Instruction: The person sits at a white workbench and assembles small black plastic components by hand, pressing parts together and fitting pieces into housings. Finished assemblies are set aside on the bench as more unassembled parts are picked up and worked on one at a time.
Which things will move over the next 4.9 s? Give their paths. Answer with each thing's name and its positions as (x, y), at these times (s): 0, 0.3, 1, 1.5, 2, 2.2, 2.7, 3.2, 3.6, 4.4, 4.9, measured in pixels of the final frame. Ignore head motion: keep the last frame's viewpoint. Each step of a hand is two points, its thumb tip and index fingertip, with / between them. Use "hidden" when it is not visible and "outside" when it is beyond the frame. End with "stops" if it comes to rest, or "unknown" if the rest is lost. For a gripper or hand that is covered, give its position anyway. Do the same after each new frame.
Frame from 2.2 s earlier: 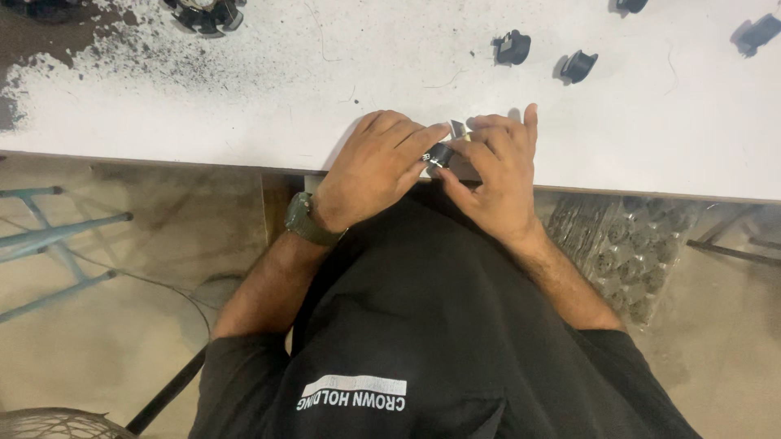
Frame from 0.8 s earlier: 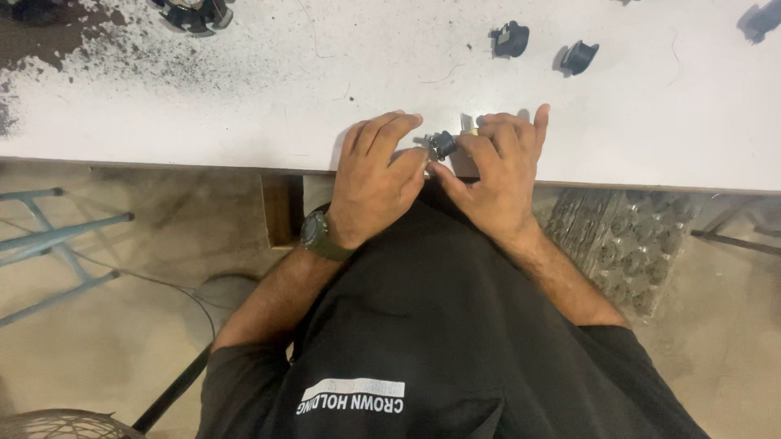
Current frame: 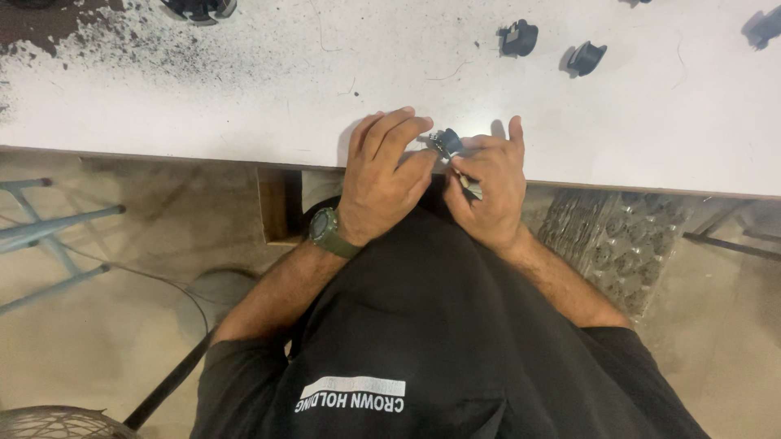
small blade tool with taped handle: (469, 184) (466, 186) (458, 188) (458, 155) (458, 121) (455, 129) (454, 132) (458, 129) (464, 180) (530, 122) outside
small black plastic bobbin: (447, 143) (447, 145) (442, 146) (434, 143) (433, 142) (433, 150) (432, 152) (434, 149) (445, 149) (522, 72) hidden
left hand: (429, 161)/(432, 155) (435, 163)/(436, 156) (426, 159)/(427, 151) (415, 159)/(418, 152) (407, 146)/(407, 131) (414, 151)/(415, 138) (424, 160)/(425, 153) (413, 156)/(408, 149) (427, 160)/(418, 154) (424, 141)/(423, 135) (183, 171)/(171, 158)
right hand: (454, 170)/(459, 163) (452, 173)/(456, 165) (451, 173)/(451, 172) (443, 171)/(438, 167) (436, 163)/(443, 131) (435, 167)/(440, 139) (432, 170)/(444, 146) (438, 167)/(445, 140) (454, 171)/(459, 162) (515, 127)/(531, 115) outside

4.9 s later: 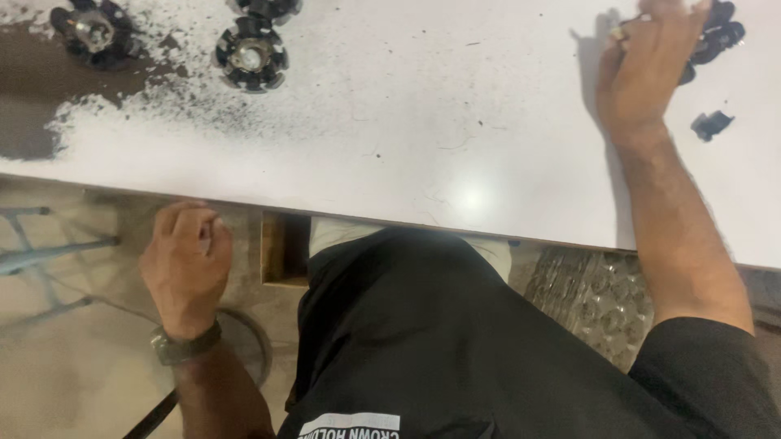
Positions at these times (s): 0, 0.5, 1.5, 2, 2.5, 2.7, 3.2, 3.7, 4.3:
small blade tool with taped handle: (619, 32) (325, 258) (472, 193) (453, 202) (451, 199) (451, 200) (451, 201) (450, 201) (459, 190)
black stator core with metal hub: (251, 56) (251, 56) (431, 177) (424, 185) stops
left hand: (218, 221)/(211, 210) (280, 78)/(183, 31) (440, 195)/(442, 172) (425, 192)/(424, 180) (429, 195)/(427, 187) (429, 189)/(423, 185) (425, 188)/(420, 183) (423, 188)/(419, 182) (415, 190)/(402, 176)
right hand: (608, 46)/(609, 29) (331, 264)/(334, 252) (465, 202)/(485, 188) (448, 204)/(458, 194) (445, 199)/(451, 192) (445, 199)/(452, 191) (446, 200)/(451, 192) (445, 198)/(448, 190) (453, 190)/(463, 183)

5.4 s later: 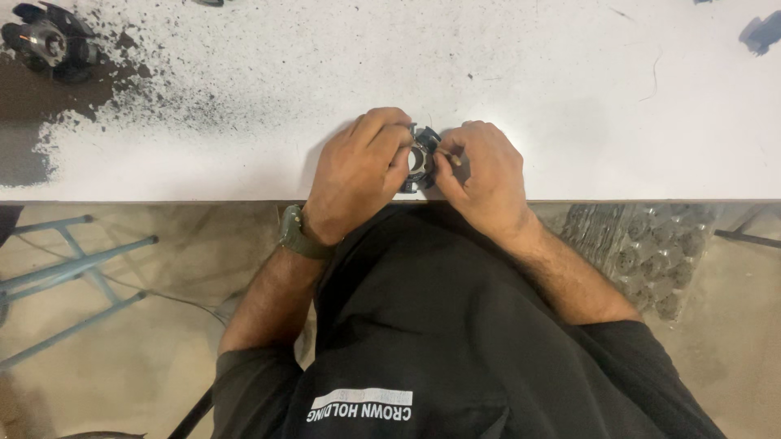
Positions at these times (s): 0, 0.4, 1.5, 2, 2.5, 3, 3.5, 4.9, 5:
small blade tool with taped handle: (450, 155) (451, 154) (446, 167) (448, 167) (440, 168) (553, 115) (608, 89) (464, 144) (468, 148)
black stator core with metal hub: (414, 159) (414, 159) (421, 161) (423, 161) (423, 159) (533, 115) (584, 91) (591, 96) (591, 96)
black stator core with metal hub: hidden hidden hidden hidden hidden hidden (370, 89) (433, 159) (448, 154)
right hand: (439, 158)/(448, 147) (440, 157)/(447, 143) (437, 166)/(439, 156) (437, 165)/(444, 156) (434, 164)/(433, 158) (545, 120)/(554, 117) (604, 99)/(620, 87) (464, 152)/(471, 137) (469, 157)/(478, 141)

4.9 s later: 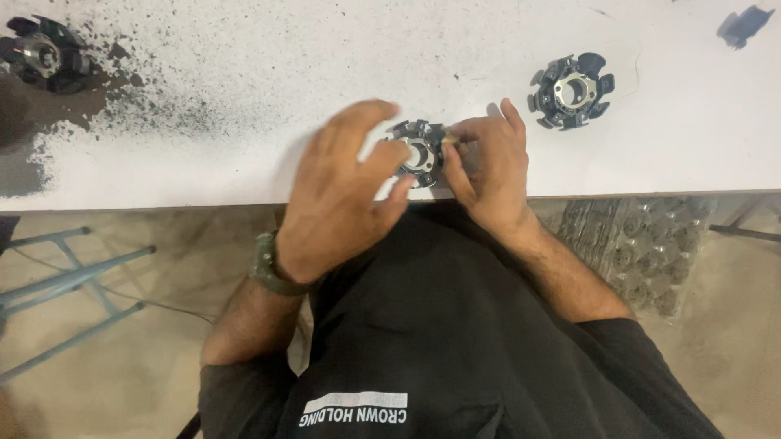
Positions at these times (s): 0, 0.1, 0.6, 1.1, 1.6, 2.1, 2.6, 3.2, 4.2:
small blade tool with taped handle: (450, 140) (455, 144) (452, 165) (447, 167) (447, 167) (443, 170) (453, 153) (452, 165) (432, 169)
black stator core with metal hub: (416, 152) (431, 147) (418, 155) (417, 154) (417, 154) (414, 156) (412, 160) (419, 164) (414, 169)
left hand: (404, 174)/(398, 155) (429, 181)/(433, 159) (417, 157)/(412, 147) (422, 165)/(418, 154) (416, 156)/(410, 152) (413, 157)/(408, 151) (407, 146)/(405, 133) (404, 148)/(402, 132) (399, 169)/(398, 157)
right hand: (451, 149)/(457, 133) (456, 153)/(463, 137) (446, 167)/(452, 154) (443, 166)/(445, 156) (442, 166)/(445, 159) (441, 167)/(440, 161) (445, 152)/(448, 143) (443, 160)/(446, 151) (429, 168)/(427, 162)

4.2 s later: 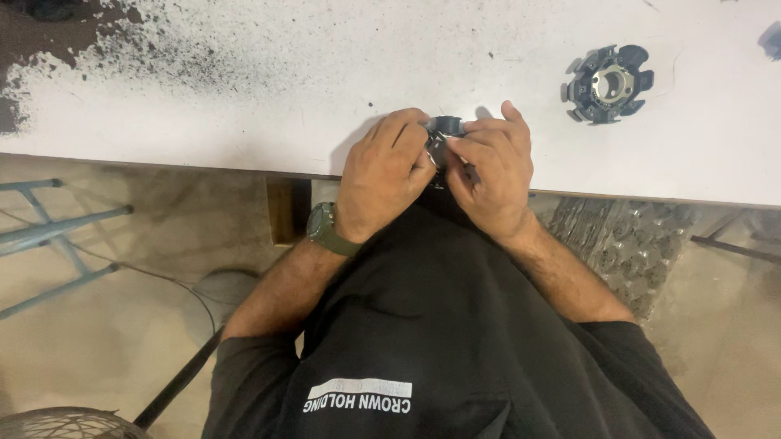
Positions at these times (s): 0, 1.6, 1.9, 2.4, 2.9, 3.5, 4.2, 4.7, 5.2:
small blade tool with taped handle: (456, 152) (615, 79) (636, 77) (529, 128) (467, 153) (467, 148) (467, 151) (476, 141) (476, 139)
black stator core with metal hub: (439, 150) (585, 94) (610, 88) (647, 95) stops
black stator core with metal hub: (51, 4) hidden (379, 105) (446, 129) (437, 134) stops
right hand: (451, 151)/(454, 144) (610, 91)/(624, 89) (629, 89)/(643, 83) (529, 136)/(547, 127) (460, 150)/(467, 139) (463, 148)/(468, 141) (461, 150)/(467, 140) (467, 138)/(474, 129) (465, 137)/(475, 127)

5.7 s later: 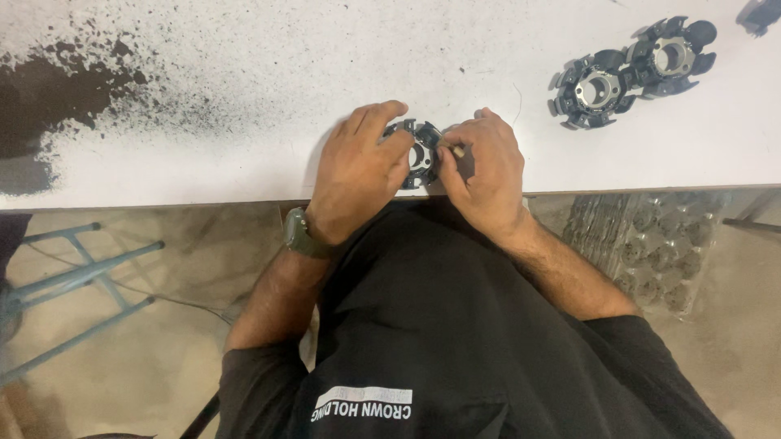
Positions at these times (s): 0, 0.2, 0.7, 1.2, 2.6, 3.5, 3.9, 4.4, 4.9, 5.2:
small blade tool with taped handle: (454, 150) (454, 153) (449, 163) (448, 165) (566, 69) (560, 125) (466, 163) (457, 164) stops
black stator core with metal hub: (412, 154) (415, 159) (420, 160) (422, 160) (548, 63) (569, 67) stops
black stator core with metal hub: hidden hidden hidden hidden outside (420, 151) (425, 152) stops
left hand: (402, 150)/(405, 137) (407, 146)/(408, 130) (406, 153)/(403, 145) (405, 156)/(402, 146) outside (453, 181)/(396, 103) (434, 160)/(421, 139) (423, 160)/(420, 149) (427, 153)/(420, 146) (426, 153)/(420, 147)
right hand: (446, 149)/(450, 140) (444, 154)/(449, 143) (440, 161)/(443, 154) (440, 162)/(441, 156) (563, 78)/(570, 71) (552, 127)/(574, 118) (463, 165)/(472, 154) (451, 165)/(454, 153) stops

